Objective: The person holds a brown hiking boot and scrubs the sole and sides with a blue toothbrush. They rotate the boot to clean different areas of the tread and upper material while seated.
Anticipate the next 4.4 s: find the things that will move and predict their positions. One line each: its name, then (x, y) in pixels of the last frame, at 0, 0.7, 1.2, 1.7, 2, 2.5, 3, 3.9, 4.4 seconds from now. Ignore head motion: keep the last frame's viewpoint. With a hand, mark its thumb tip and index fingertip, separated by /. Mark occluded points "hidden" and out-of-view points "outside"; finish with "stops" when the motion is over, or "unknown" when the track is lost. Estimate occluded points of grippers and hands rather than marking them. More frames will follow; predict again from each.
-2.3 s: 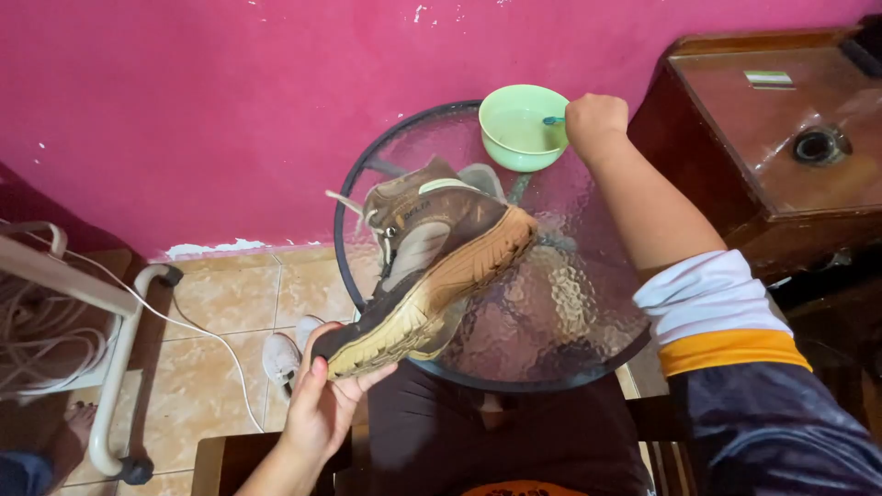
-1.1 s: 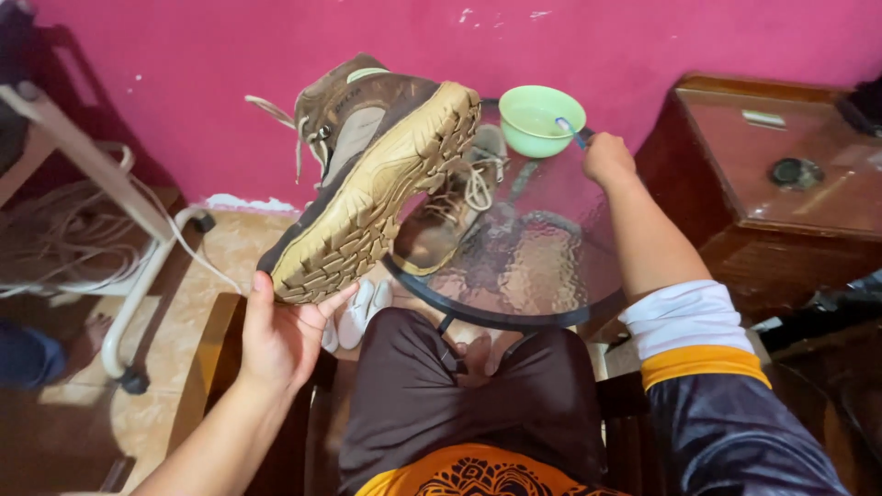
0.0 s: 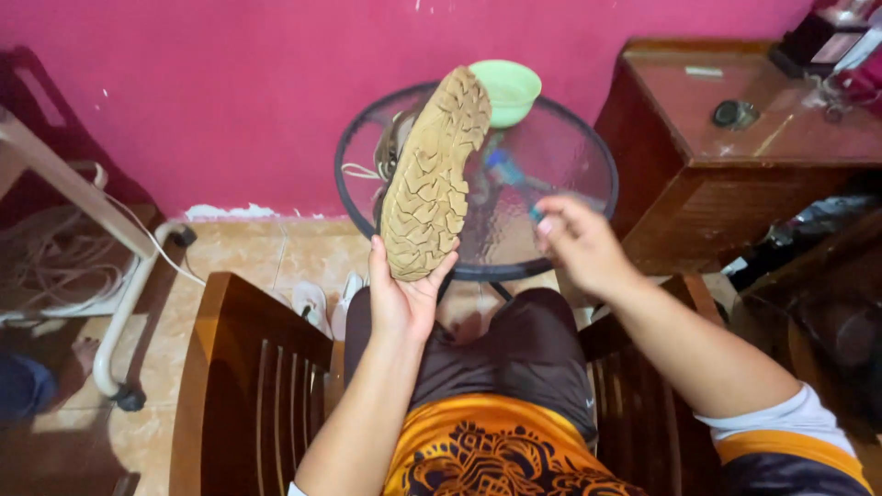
brown hiking boot with tan sole: (433, 176) (463, 232) (461, 240) (460, 238) stops
blue toothbrush: (521, 190) (464, 295) (479, 261) (460, 298) (455, 313) (477, 267) (444, 327) (481, 298) (509, 259)
left hand: (373, 233)/(406, 218) (400, 288)/(435, 271) (409, 284)/(431, 271) (404, 281)/(440, 270) (402, 283)/(439, 269) (405, 285)/(443, 273) (399, 283)/(437, 270) (393, 285)/(432, 270) (388, 283)/(427, 268)
right hand: (544, 223)/(538, 207) (517, 301)/(487, 292) (518, 281)/(493, 267) (507, 301)/(482, 294) (502, 313)/(474, 306) (521, 281)/(497, 268) (490, 327)/(461, 319) (532, 295)/(499, 290) (551, 268)/(523, 256)

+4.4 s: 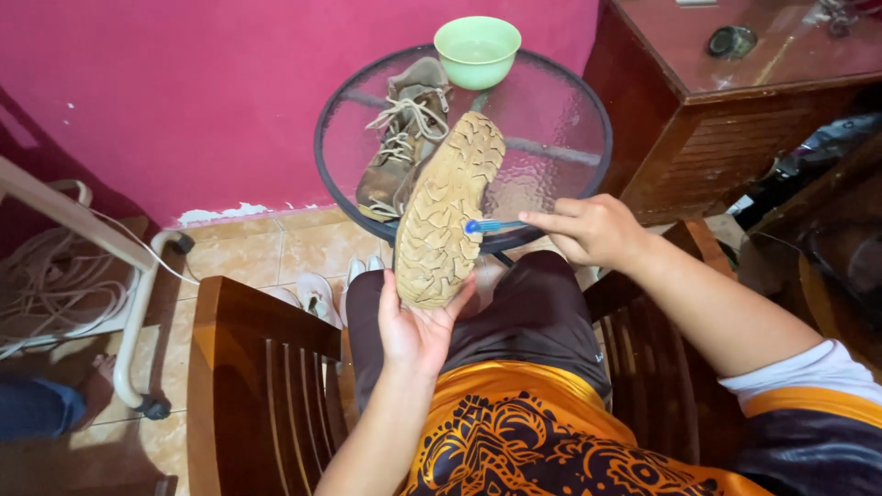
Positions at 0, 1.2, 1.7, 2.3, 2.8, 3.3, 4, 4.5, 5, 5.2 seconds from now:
blue toothbrush: (506, 225) (462, 280) (482, 223) (487, 224) (483, 216) (486, 220) (509, 186) (491, 206) (504, 193) (520, 167)
left hand: (383, 265)/(422, 244) (408, 269)/(442, 254) (411, 270)/(447, 256) (423, 269)/(428, 262) (421, 270)/(428, 260) (388, 273)/(422, 261) (388, 274)/(431, 268) (394, 272)/(436, 268) (374, 285)/(412, 271) (382, 285)/(412, 259)
right hand: (550, 228)/(519, 219) (512, 274)/(479, 273) (519, 241)/(493, 225) (510, 240)/(487, 218) (512, 228)/(497, 210) (515, 235)/(501, 219) (537, 212)/(530, 201) (528, 222)/(524, 215) (539, 209)/(527, 192) (545, 183)/(540, 193)

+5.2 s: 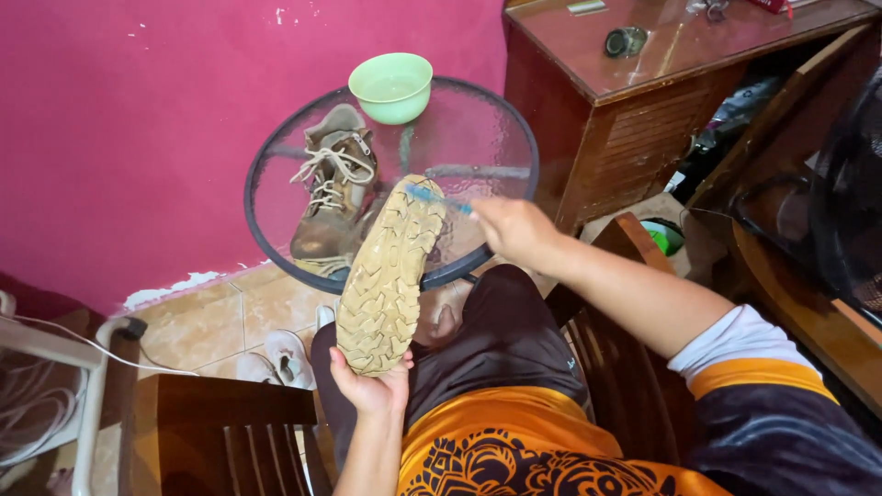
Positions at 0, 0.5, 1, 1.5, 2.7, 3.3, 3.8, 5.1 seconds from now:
blue toothbrush: (448, 201) (449, 197) (449, 198) (453, 194) (440, 237) (447, 245) (431, 267) (420, 300)
left hand: (332, 349)/(361, 313) (336, 343)/(376, 327) (336, 341)/(376, 327) (330, 335)/(370, 321) (320, 335)/(357, 317) (323, 338)/(360, 321) (328, 334)/(367, 315) (357, 328)/(386, 301)
right hand: (475, 213)/(474, 223) (481, 217)/(469, 204) (474, 217)/(467, 205) (484, 211)/(474, 202) (473, 243)/(461, 230) (470, 249)/(462, 239) (463, 276)/(455, 273) (456, 294)/(452, 283)

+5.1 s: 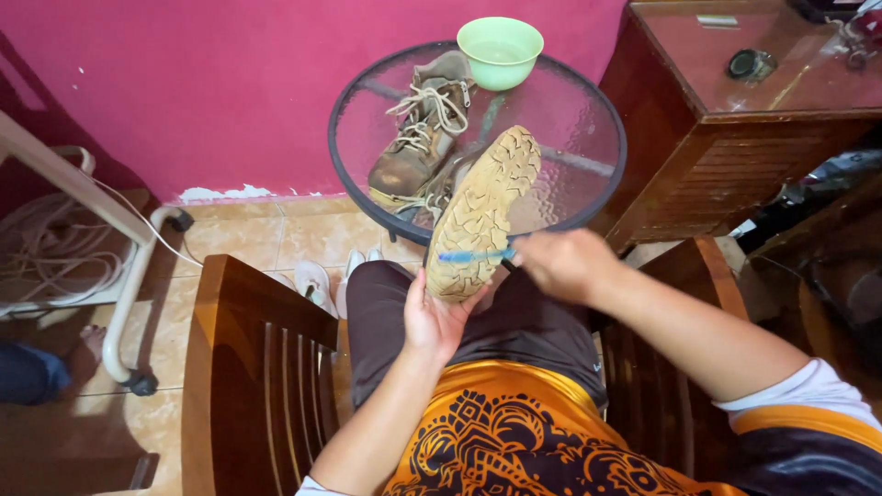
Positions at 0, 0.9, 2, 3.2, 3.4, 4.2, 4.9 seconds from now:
blue toothbrush: (482, 255) (488, 262) (504, 238) (492, 235) (498, 236) (519, 221) (525, 210)
left hand: (419, 263)/(450, 246) (407, 260)/(438, 243) (424, 259)/(453, 246) (436, 264)/(460, 250) stops
right hand: (521, 259)/(518, 248) (516, 269)/(516, 258) (528, 240)/(536, 242) (514, 245)/(523, 241) (522, 239)/(530, 241) (541, 226)/(552, 229) (548, 222)/(555, 220)

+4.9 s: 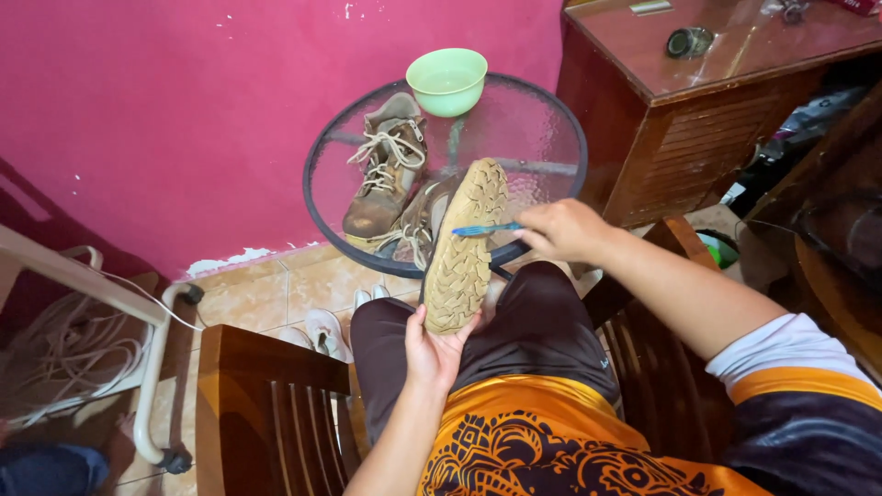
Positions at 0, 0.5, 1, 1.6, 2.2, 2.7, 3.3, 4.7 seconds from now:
brown hiking boot with tan sole: (455, 244) (458, 244) (459, 244) (466, 243) (461, 240) (447, 228) (432, 228) (439, 229)
blue toothbrush: (493, 229) (509, 203) (511, 207) (515, 203) (506, 219) (523, 184) (484, 254) (495, 255)
left hand: (420, 302)/(439, 284) (426, 299)/(436, 287) (438, 301)/(442, 293) (444, 303)/(443, 296) (451, 309)/(447, 301) (456, 310)/(438, 290) (447, 305)/(426, 286) (450, 303)/(427, 286)
right hand: (517, 236)/(524, 232) (533, 214)/(540, 213) (538, 216)/(545, 220) (542, 211)/(540, 211) (539, 224)/(531, 220) (551, 198)/(546, 187) (512, 255)/(501, 247) (520, 253)/(515, 248)

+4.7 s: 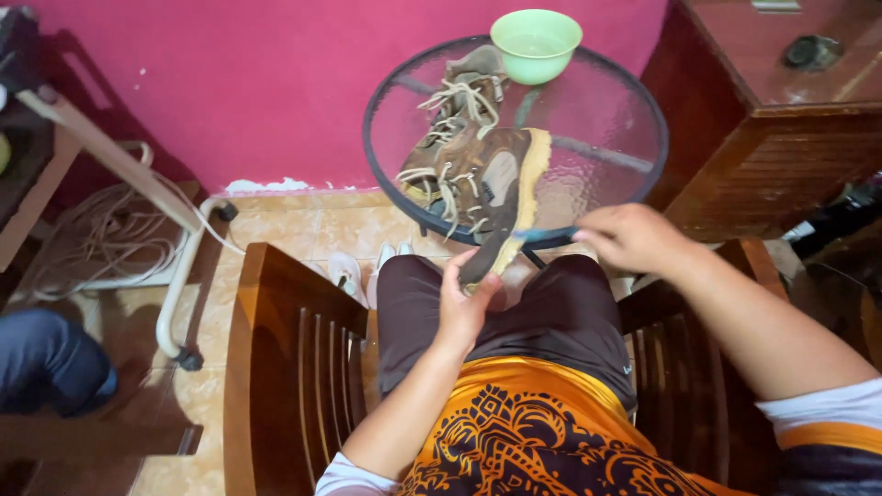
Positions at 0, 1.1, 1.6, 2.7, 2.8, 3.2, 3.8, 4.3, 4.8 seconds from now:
blue toothbrush: (551, 234) (535, 253) (531, 263) (532, 262) (532, 262) (548, 241) (563, 215) (550, 240) (540, 253)
right hand: (579, 238)/(573, 232) (565, 256)/(557, 247) (558, 264)/(551, 256) (559, 261)/(552, 255) (559, 260)/(553, 254) (574, 245)/(564, 236) (588, 224)/(585, 209) (576, 245)/(571, 235) (571, 254)/(560, 245)

